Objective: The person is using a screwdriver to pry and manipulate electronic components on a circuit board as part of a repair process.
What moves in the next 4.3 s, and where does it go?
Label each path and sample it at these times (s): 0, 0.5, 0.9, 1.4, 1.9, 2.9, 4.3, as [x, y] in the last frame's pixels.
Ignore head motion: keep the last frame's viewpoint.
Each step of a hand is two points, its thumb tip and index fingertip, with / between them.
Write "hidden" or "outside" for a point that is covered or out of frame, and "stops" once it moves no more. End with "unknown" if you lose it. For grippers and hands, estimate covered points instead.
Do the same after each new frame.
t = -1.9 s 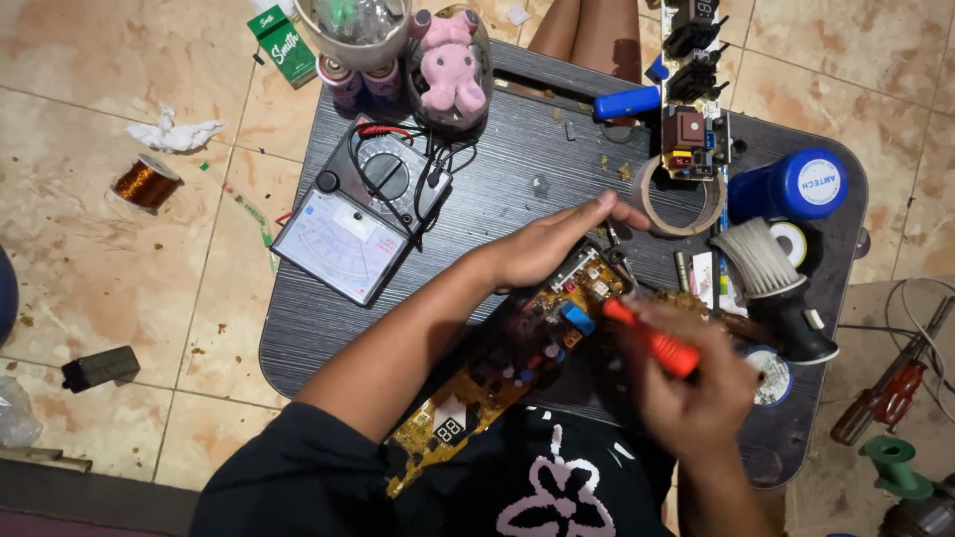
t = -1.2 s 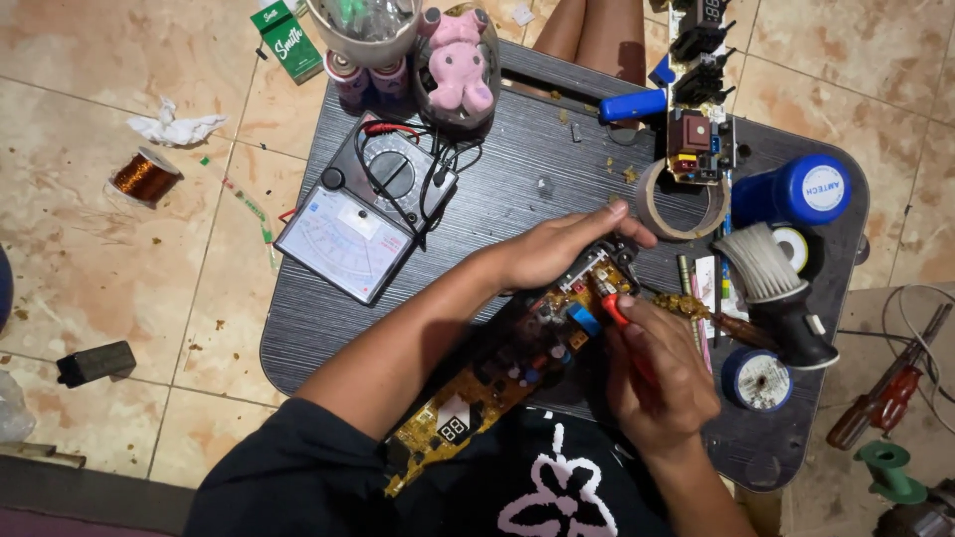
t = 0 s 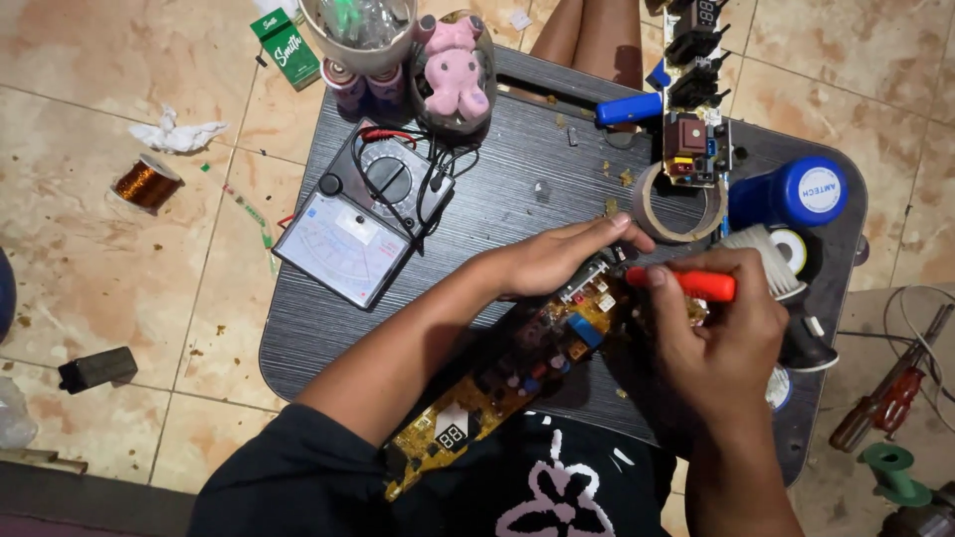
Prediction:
red-handled screwdriver: [675, 282] [661, 256] [654, 300] [663, 324] [698, 413] [675, 265] [651, 387]
left hand: [621, 213]/[656, 250] [612, 219]/[630, 223] [637, 213]/[647, 220] [625, 223]/[649, 257] [617, 216]/[650, 252] [610, 206]/[647, 253] [610, 204]/[648, 241]
right hand: [661, 270]/[687, 272] [647, 244]/[667, 250] [641, 286]/[660, 293] [648, 307]/[670, 321] [679, 409]/[698, 387] [668, 243]/[693, 257] [634, 382]/[657, 386]

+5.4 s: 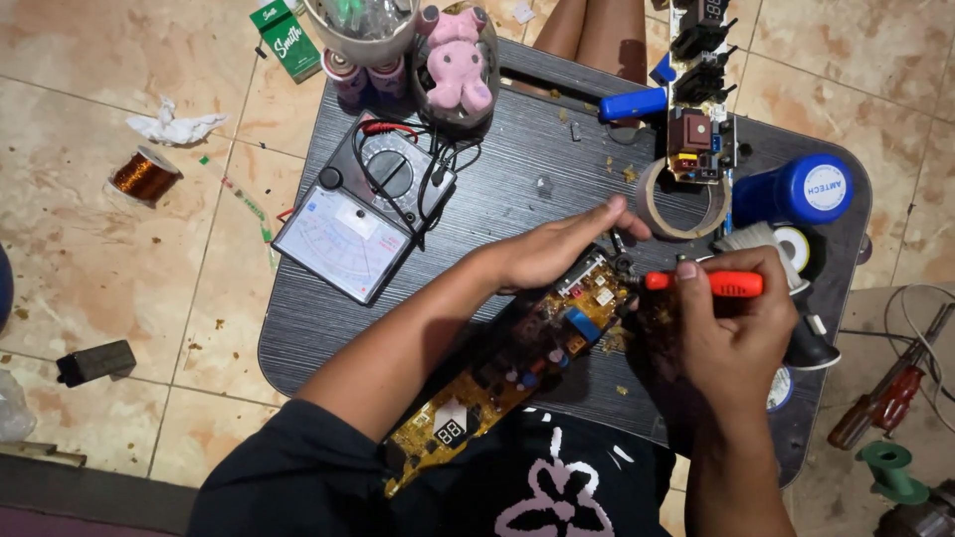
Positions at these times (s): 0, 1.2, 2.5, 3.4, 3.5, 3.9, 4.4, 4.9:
red-handled screwdriver: [695, 282] [678, 271] [681, 341] [627, 335] [626, 335] [645, 332] [674, 318] [779, 351]
left hand: [612, 198]/[653, 240] [614, 202]/[659, 233] [614, 198]/[656, 212] [613, 196]/[656, 223] [613, 196]/[659, 222] [614, 196]/[657, 217] [615, 194]/[649, 222] [632, 206]/[665, 250]
right hand: [691, 261]/[707, 276] [662, 258]/[680, 265] [663, 343]/[691, 334] [607, 332]/[631, 335] [609, 335]/[630, 337] [639, 330]/[657, 333] [682, 319]/[687, 312] [782, 353]/[807, 352]

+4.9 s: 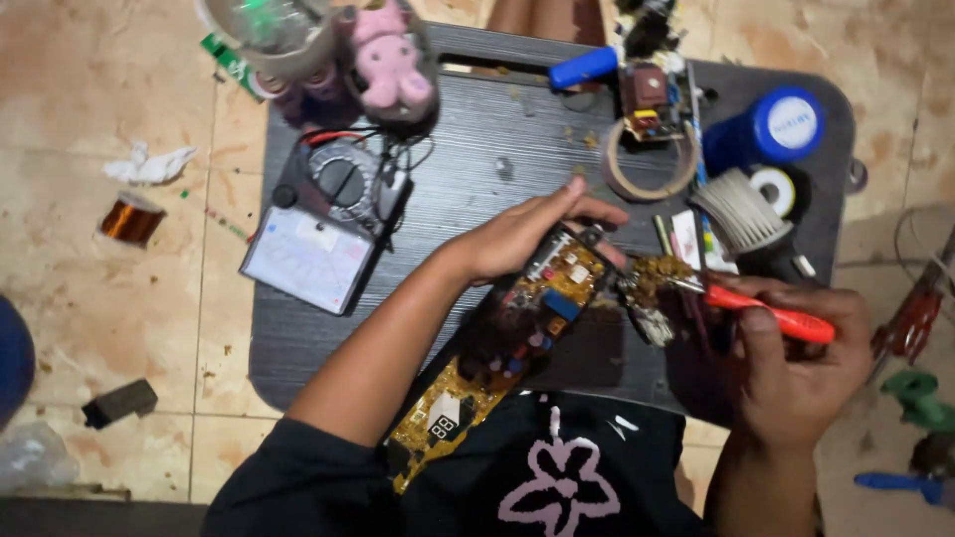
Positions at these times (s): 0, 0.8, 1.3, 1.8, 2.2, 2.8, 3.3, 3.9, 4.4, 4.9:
red-handled screwdriver: [755, 307] [720, 338] [730, 312] [762, 291] [802, 249] [693, 256] [702, 263] [715, 274] [723, 274] [745, 263]
long yellow circuit board: [497, 354] [516, 349] [517, 349] [510, 351] stops
left hand: [582, 181]/[632, 218] [597, 180]/[635, 210] [596, 181]/[637, 209] [591, 181]/[633, 208] [590, 180]/[633, 209] [593, 178]/[631, 210] [594, 179]/[625, 205] stops
right hand: [757, 309]/[784, 305] [706, 345]/[726, 347] [728, 307]/[749, 307] [740, 277]/[784, 257] [797, 225]/[829, 215] [694, 261]/[689, 240] [705, 272]/[697, 260] [718, 275]/[723, 292] [723, 274]/[732, 291] [753, 263]/[758, 253]

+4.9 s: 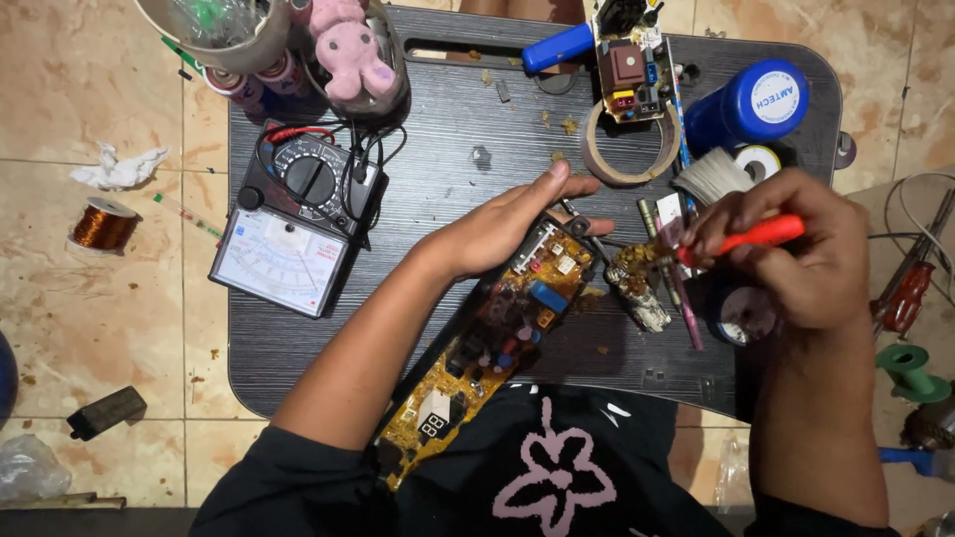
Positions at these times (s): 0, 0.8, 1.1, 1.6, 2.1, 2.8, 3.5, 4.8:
red-handled screwdriver: [730, 243] [649, 220] [644, 274] [597, 274] [589, 291] [599, 290] [586, 289] [582, 290]
right hand: [737, 242]/[743, 232] [635, 230]/[672, 207] [618, 282]/[641, 263] [577, 281]/[603, 263] [566, 292]/[594, 286] [581, 295]/[599, 278] [567, 293]/[591, 280] [566, 295]/[588, 284]

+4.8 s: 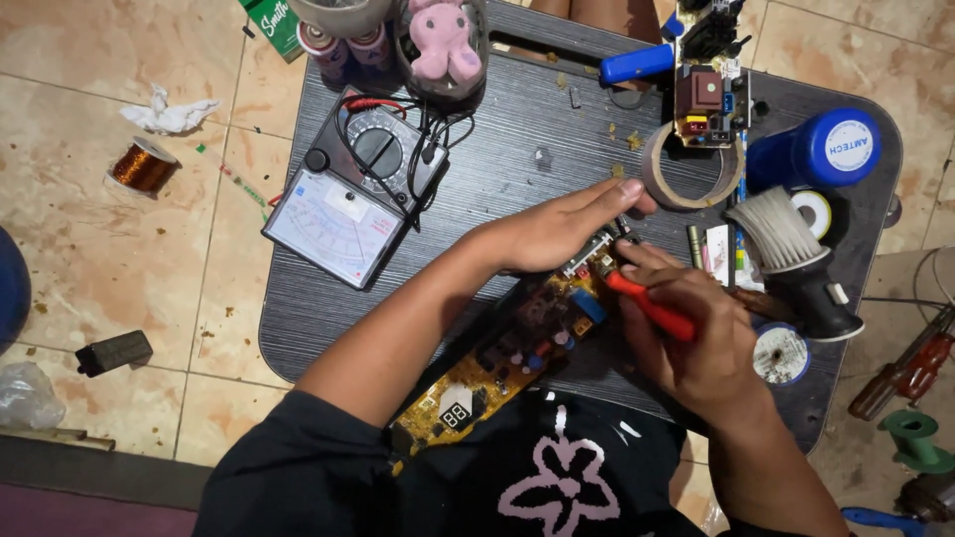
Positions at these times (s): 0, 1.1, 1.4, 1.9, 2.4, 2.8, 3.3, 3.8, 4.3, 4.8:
red-handled screwdriver: [646, 301] [650, 300] [643, 299] [659, 301] [663, 306] [646, 305] [657, 312] [647, 313] [658, 310] [702, 272]
left hand: [629, 183]/[658, 215] [632, 184]/[662, 210] [631, 185]/[662, 210] [636, 192]/[660, 219] [632, 184]/[661, 211] [629, 188]/[662, 210] [633, 192]/[658, 218] [633, 185]/[660, 212] [632, 197]/[658, 217] [645, 196]/[663, 239]
right hand: [627, 304]/[655, 296] [629, 307]/[659, 292] [619, 303]/[650, 289] [638, 307]/[673, 291] [640, 316]/[671, 295] [623, 311]/[649, 296] [633, 314]/[663, 306] [626, 320]/[641, 298] [637, 316]/[666, 308] [691, 269]/[723, 256]

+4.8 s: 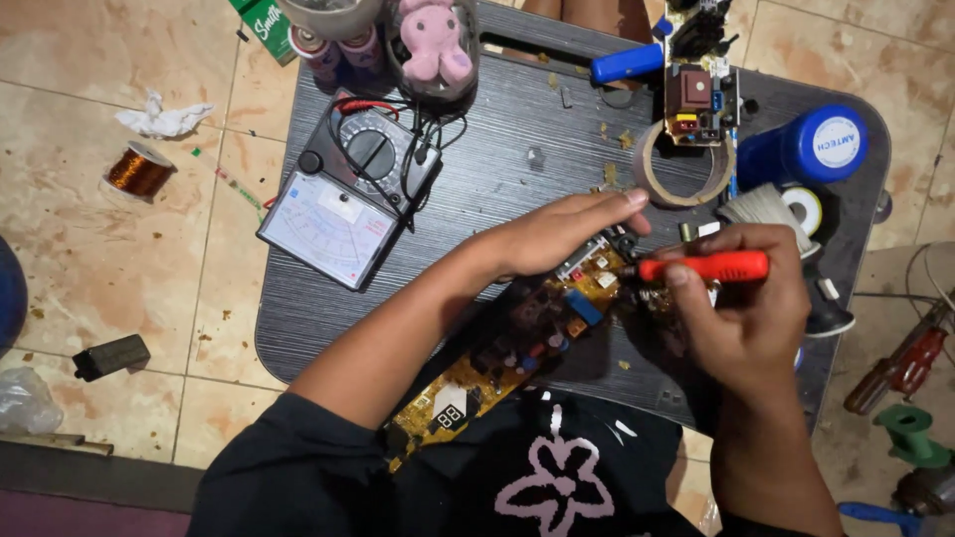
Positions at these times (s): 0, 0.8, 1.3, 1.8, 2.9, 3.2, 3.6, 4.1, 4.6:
red-handled screwdriver: [692, 268] [697, 252] [700, 244] [709, 265] [691, 249] [678, 249] [697, 273] [691, 262] [676, 257]
left hand: [634, 193]/[655, 236] [625, 183]/[650, 221] [627, 188]/[651, 221] [627, 187]/[651, 219] [626, 186]/[652, 217] [628, 185]/[651, 219] [629, 191]/[651, 217] [629, 186]/[648, 216] [632, 190]/[645, 206]
right hand: [681, 265]/[712, 252] [687, 242]/[716, 233] [692, 231]/[713, 231] [703, 254]/[729, 243] [679, 243]/[707, 232] [661, 247]/[687, 232] [688, 274]/[715, 254] [680, 260]/[708, 246] [664, 255]/[689, 243]

